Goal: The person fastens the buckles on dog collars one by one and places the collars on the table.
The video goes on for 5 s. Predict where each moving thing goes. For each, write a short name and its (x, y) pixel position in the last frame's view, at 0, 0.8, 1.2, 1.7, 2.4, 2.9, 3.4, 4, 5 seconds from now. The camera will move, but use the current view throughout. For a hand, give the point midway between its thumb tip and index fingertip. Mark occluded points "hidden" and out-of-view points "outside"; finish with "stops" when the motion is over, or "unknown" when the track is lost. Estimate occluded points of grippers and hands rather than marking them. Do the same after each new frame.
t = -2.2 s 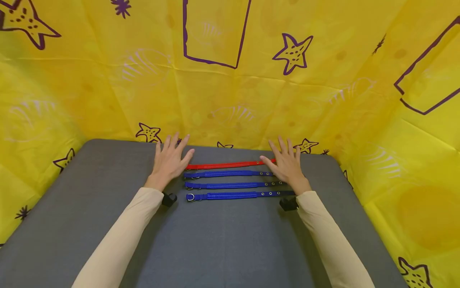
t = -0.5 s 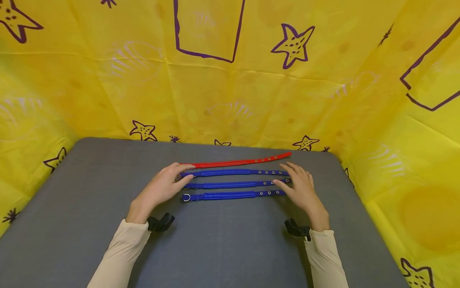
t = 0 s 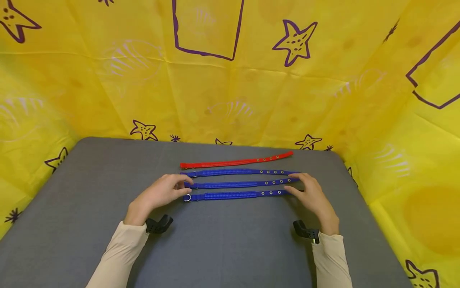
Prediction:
blue dog collar: (239, 195) (239, 195) (239, 194) (239, 195) (237, 196) (236, 196) (236, 197) (236, 200) (235, 206)
left hand: (189, 190) (188, 201) (186, 202) (185, 200) (186, 194) (190, 191) (193, 188) (200, 190) (207, 186)
right hand: (286, 183) (286, 195) (284, 194) (284, 193) (280, 190) (277, 188) (274, 187) (271, 187) (259, 189)

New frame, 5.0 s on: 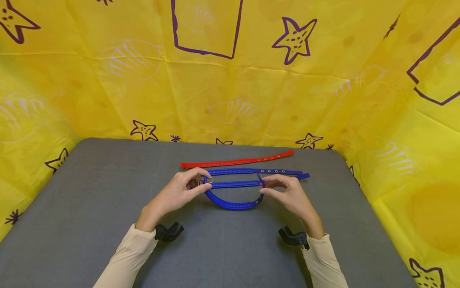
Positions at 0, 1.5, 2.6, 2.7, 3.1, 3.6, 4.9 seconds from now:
blue dog collar: (236, 206) (234, 215) stops
left hand: (208, 185) (220, 196) (223, 199) stops
right hand: (260, 188) (237, 200) stops

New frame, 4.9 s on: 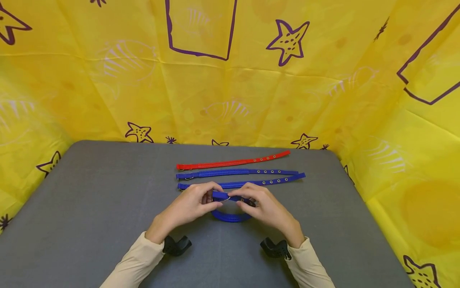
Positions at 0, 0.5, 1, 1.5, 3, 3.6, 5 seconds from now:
left hand: (220, 201) (217, 200) (220, 202) (220, 202) (220, 204) (215, 203) (207, 197)

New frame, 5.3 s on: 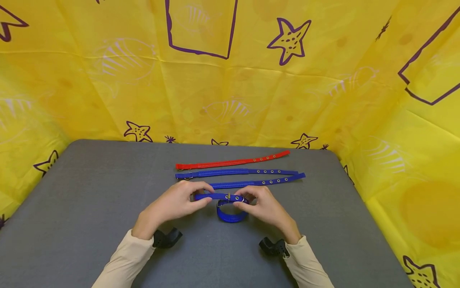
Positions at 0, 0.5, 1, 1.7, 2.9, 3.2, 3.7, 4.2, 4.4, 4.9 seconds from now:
left hand: (210, 200) (216, 202) (215, 206) (216, 210) (220, 205) (220, 204) (220, 207) (216, 206) (216, 209) (217, 213)

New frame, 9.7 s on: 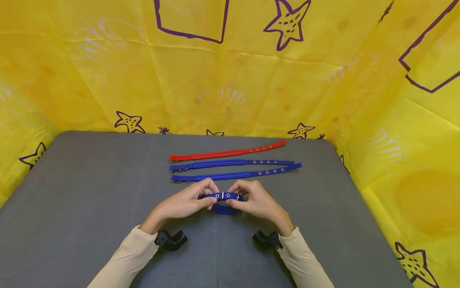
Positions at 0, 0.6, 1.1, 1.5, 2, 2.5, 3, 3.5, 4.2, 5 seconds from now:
left hand: (214, 200) (214, 200) (217, 201) (218, 199) (218, 196) (215, 193) (217, 196) (222, 194) stops
right hand: (225, 202) (227, 201) (225, 201) (223, 200) (228, 197) (224, 198) (226, 193) (224, 190) (226, 185) (232, 193)

